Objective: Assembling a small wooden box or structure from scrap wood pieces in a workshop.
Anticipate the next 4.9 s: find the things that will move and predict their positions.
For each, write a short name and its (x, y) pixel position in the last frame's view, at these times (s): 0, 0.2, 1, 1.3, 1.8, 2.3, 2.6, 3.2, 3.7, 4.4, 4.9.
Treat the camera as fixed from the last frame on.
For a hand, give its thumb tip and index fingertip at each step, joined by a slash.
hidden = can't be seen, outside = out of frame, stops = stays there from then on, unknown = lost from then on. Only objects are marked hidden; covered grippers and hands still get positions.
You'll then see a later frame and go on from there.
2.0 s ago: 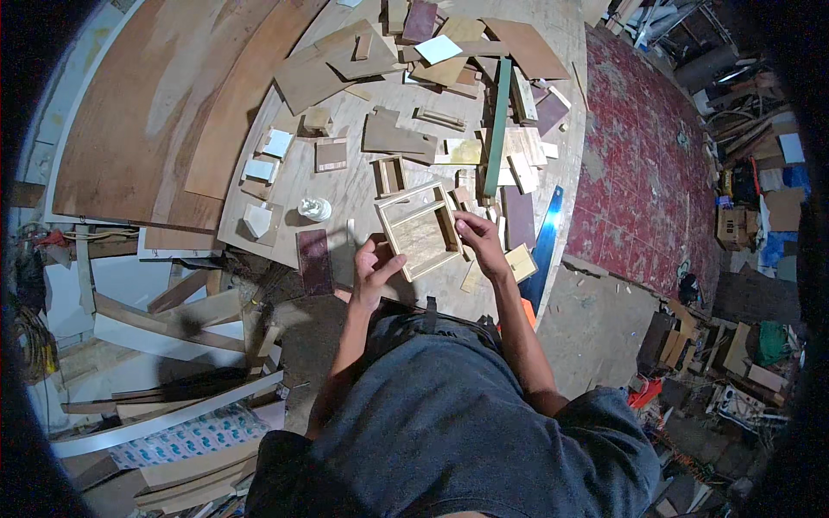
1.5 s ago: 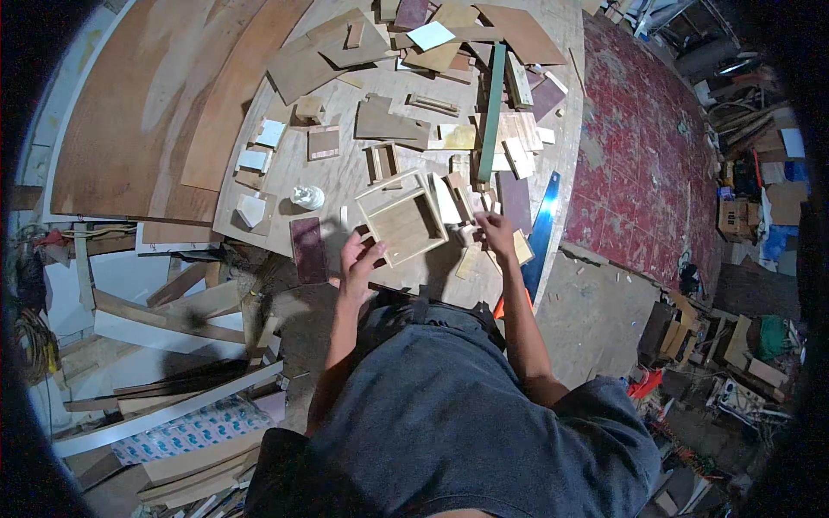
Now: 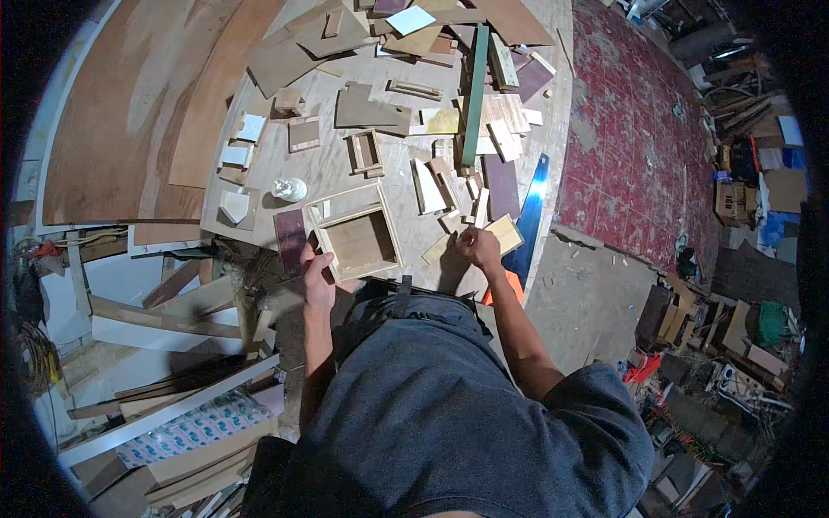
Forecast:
open wooden box frame: (354, 232) (360, 232) (402, 264) (401, 266) (383, 240) (395, 224) (400, 224) (400, 227) (397, 230) (398, 235) (397, 239)
small wooden block: (464, 233) (465, 231) (463, 213) (460, 219) (468, 227) (398, 257) (391, 270) (387, 279) (385, 283) (408, 226) (405, 226)
left hand: (327, 255)/(326, 226) (330, 254)/(330, 227) (351, 275)/(363, 236) (349, 278)/(360, 236) (350, 279)/(347, 226) (374, 267)/(364, 223) (377, 265)/(369, 228) (373, 264)/(369, 230) (369, 269)/(364, 228) (373, 277)/(362, 234) (372, 279)/(361, 234)
right hand: (462, 240)/(471, 235) (463, 234)/(466, 225) (471, 221)/(455, 195) (469, 224)/(454, 199) (475, 244)/(479, 211) (420, 268)/(416, 242) (415, 284)/(402, 257) (410, 289)/(390, 267) (410, 291)/(392, 274) (414, 238)/(428, 221) (422, 233)/(433, 228)

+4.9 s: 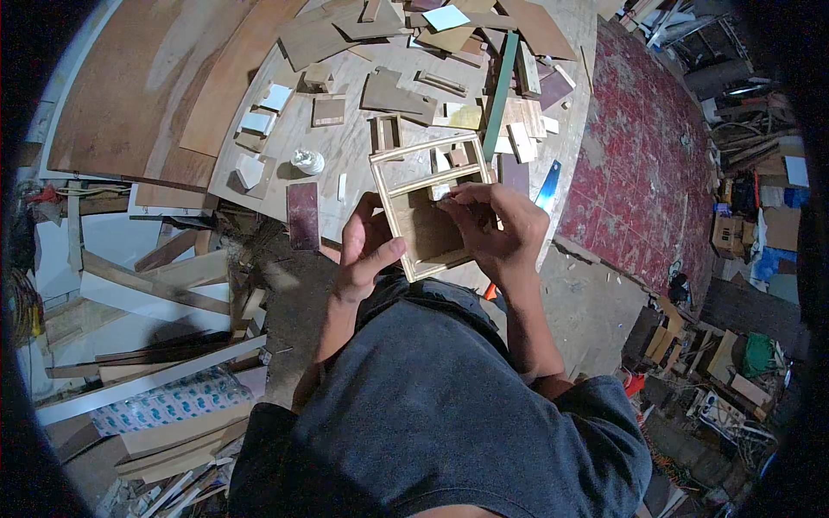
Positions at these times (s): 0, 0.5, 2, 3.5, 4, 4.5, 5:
open wooden box frame: (431, 205) (435, 204) (404, 214) (422, 238) (421, 237) (423, 237) (402, 214)
small wooden block: (440, 193) (445, 192) (496, 197) (491, 193) (491, 195) (494, 195) (464, 212)
left hand: (403, 240)/(395, 197) (407, 240)/(398, 199) (362, 230)/(368, 199) (368, 245)/(383, 205) (366, 245)/(381, 205) (367, 248)/(385, 203) (372, 240)/(368, 208)
right hand: (456, 203)/(468, 197) (447, 204)/(465, 191) (508, 199)/(508, 188) (497, 177)/(491, 172) (495, 184)/(489, 172) (494, 186)/(490, 173) (463, 194)/(463, 192)

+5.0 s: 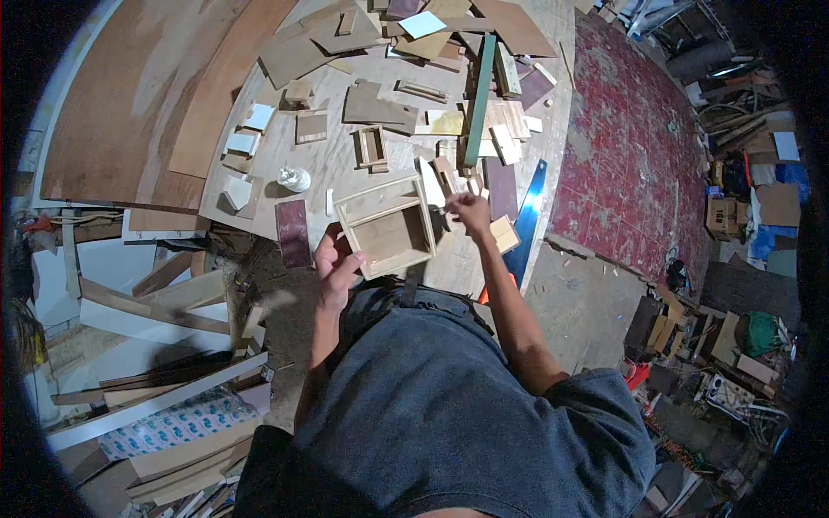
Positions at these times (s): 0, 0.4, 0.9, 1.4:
open wooden box frame: (386, 227) (354, 211) (210, 198) (212, 203)
left hand: (358, 254)/(353, 223) (345, 242)/(331, 226) (213, 227)/(205, 222) (207, 218)/(205, 219)
right hand: (449, 200)/(450, 198) (423, 217)/(425, 215) (429, 224)/(424, 231) (440, 231)/(433, 240)

